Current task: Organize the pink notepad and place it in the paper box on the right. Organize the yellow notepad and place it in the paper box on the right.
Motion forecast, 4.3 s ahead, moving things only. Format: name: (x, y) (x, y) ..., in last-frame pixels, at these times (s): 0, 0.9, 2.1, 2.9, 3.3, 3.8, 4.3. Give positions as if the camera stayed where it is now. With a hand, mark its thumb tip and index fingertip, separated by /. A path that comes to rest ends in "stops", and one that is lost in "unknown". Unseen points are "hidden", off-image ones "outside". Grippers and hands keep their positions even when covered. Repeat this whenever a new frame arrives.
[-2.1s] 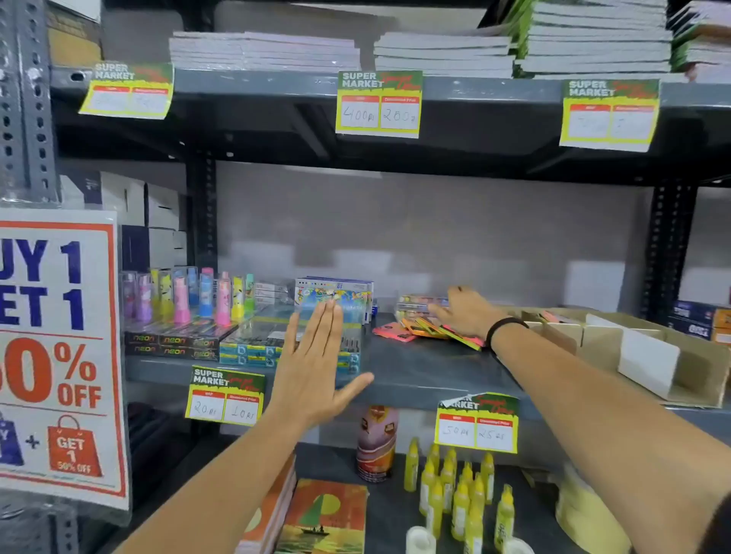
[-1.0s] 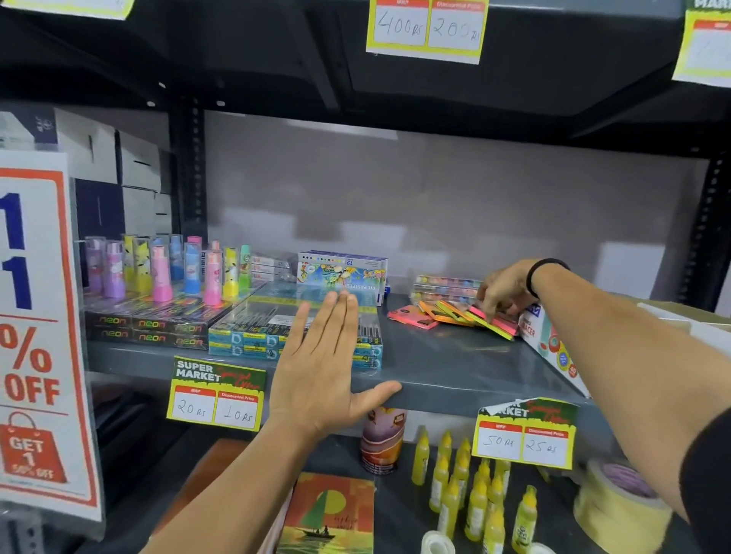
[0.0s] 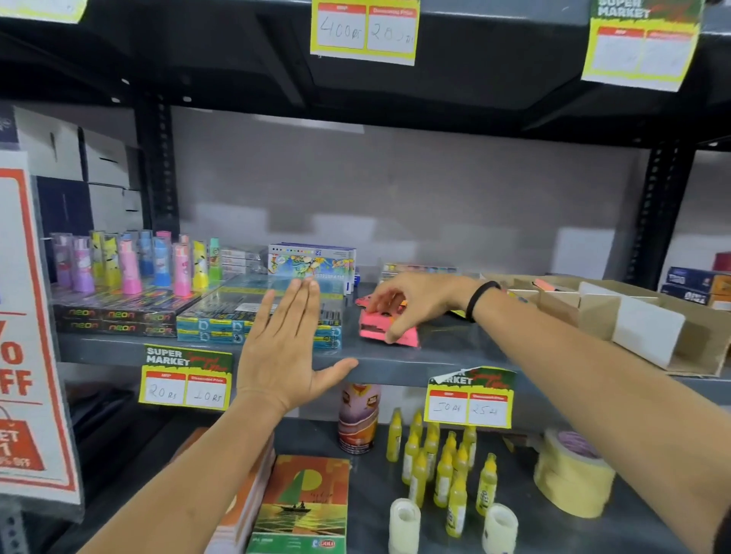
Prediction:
pink notepad stack: (387, 328) (381, 339) (381, 339) (369, 337) (370, 335) (380, 338) (380, 338)
pink notepad: (367, 302) (371, 301) (369, 311) (371, 324) (370, 326) (380, 328) (380, 328)
right hand: (381, 340)/(367, 316) (377, 310)/(391, 310) (350, 309)/(384, 309) (359, 316)/(391, 321) (358, 332)/(384, 333) (406, 293)/(420, 297) (428, 310)/(440, 291)

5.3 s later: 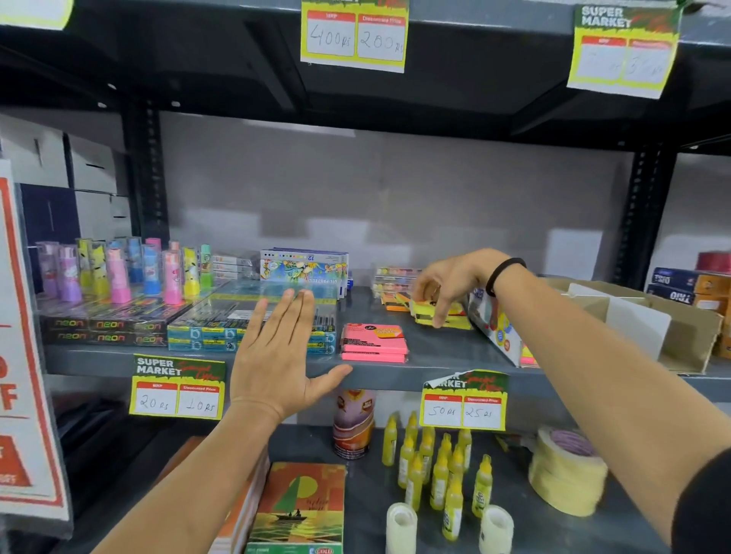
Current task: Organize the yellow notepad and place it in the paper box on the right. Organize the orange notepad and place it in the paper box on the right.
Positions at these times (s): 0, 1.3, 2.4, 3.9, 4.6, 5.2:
yellow notepad stack: (439, 314) (450, 346) (450, 346) (450, 346) (443, 347) (431, 345)
orange notepad stack: (395, 300) (404, 301) (362, 312) stops
right hand: (431, 325)/(415, 301) (408, 304)/(427, 287) (368, 320)/(359, 308) (410, 307)/(442, 295) (404, 309)/(443, 303) (386, 298)/(405, 290)

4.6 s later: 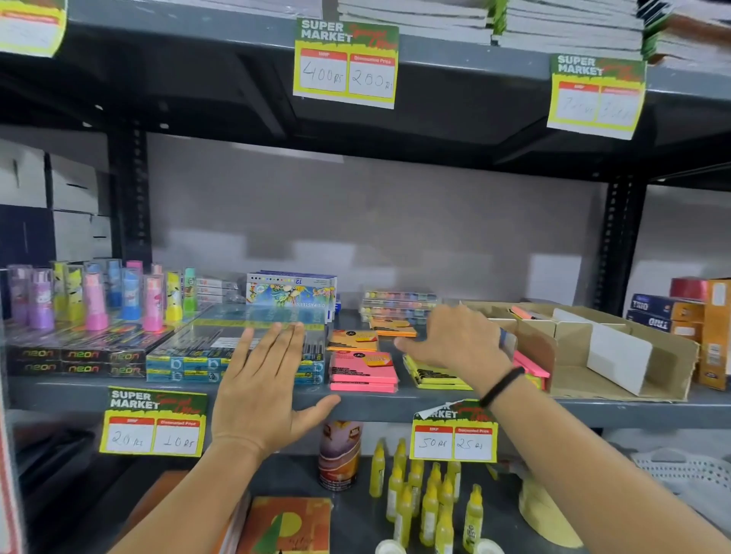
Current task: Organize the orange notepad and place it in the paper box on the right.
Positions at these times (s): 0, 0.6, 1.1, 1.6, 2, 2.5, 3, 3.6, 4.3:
yellow notepad stack: (432, 374) (461, 379) stops
orange notepad: (392, 328) (390, 331) (385, 332) (367, 322) (353, 343) hidden hidden hidden hidden
right hand: (393, 337)/(432, 330) (373, 323)/(393, 314) (367, 327)/(391, 316) (336, 305)/(374, 305) (323, 332)/(355, 323) (318, 333)/(360, 329) (332, 343)/(361, 329) (344, 341)/(377, 318) (352, 334)/(382, 322)

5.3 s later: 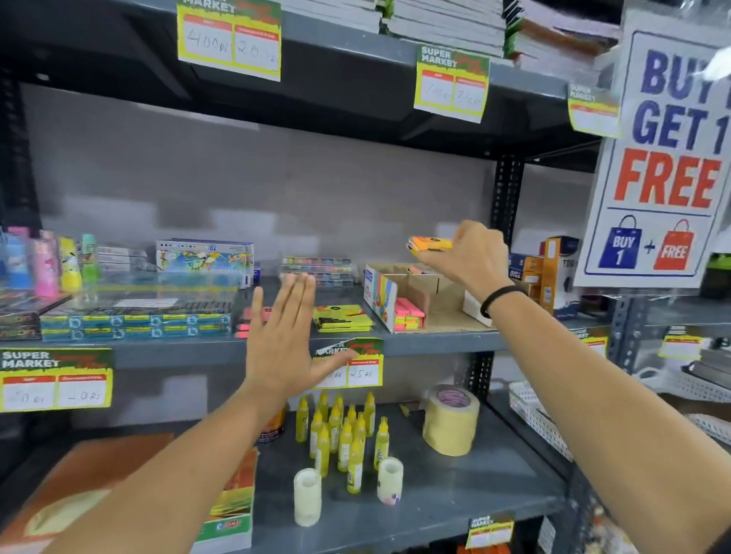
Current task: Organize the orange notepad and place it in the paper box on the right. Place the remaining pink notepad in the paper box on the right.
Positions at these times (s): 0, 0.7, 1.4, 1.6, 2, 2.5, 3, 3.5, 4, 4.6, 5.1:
yellow notepad stack: (342, 318) (342, 318) (342, 318) (342, 318) (322, 316) (320, 317) (341, 284) (454, 281) (448, 308) stops
orange notepad stack: (429, 243) (443, 311) (451, 324) stops
left hand: (353, 347)/(308, 283) (356, 356)/(311, 291) (356, 352)/(312, 290) (349, 349)/(307, 285) (278, 357)/(231, 284) (276, 358)/(228, 289) (331, 357)/(287, 284) (379, 364)/(342, 293) (377, 369)/(343, 293) (332, 363)/(291, 274) (239, 379)/(191, 296)
right hand: (420, 250)/(456, 252) (428, 318)/(458, 306) (445, 281)/(456, 307) (392, 270)/(411, 281) (307, 314)/(346, 303) (312, 320)/(339, 313) (331, 296)/(350, 286) (443, 285)/(460, 284) (433, 313)/(449, 309) (366, 272)/(387, 268) (228, 328)/(272, 311)

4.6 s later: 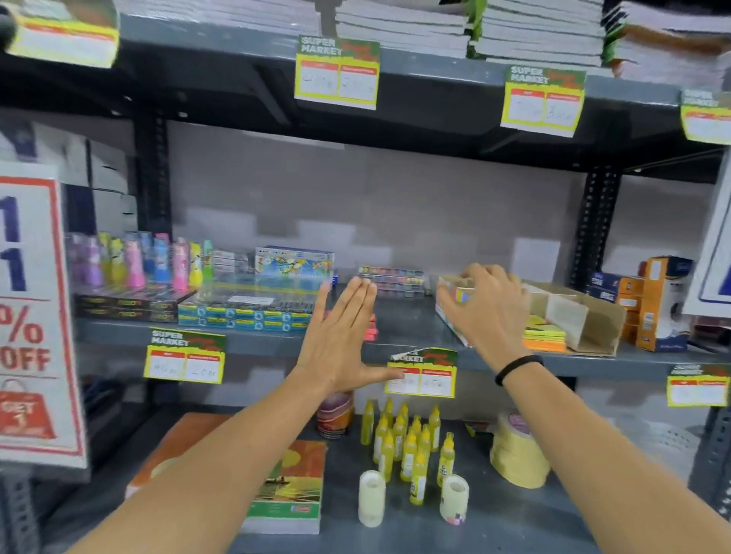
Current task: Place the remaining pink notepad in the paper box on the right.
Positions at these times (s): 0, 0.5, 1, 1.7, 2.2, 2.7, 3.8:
pink notepad stack: (371, 328) (321, 323) (326, 321) (422, 286) (535, 301) (527, 314) (537, 318)
left hand: (405, 369)/(369, 282) (320, 373)/(284, 296) (321, 375)/(282, 303) (402, 367)/(362, 290) (427, 370)/(395, 296) (428, 367)/(395, 295) (428, 356)/(398, 290)
right hand: (442, 284)/(462, 281) (313, 327)/(350, 315) (317, 324)/(345, 320) (406, 300)/(422, 298) (513, 302)/(532, 301) (511, 313)/(528, 313) (503, 362)/(527, 326)

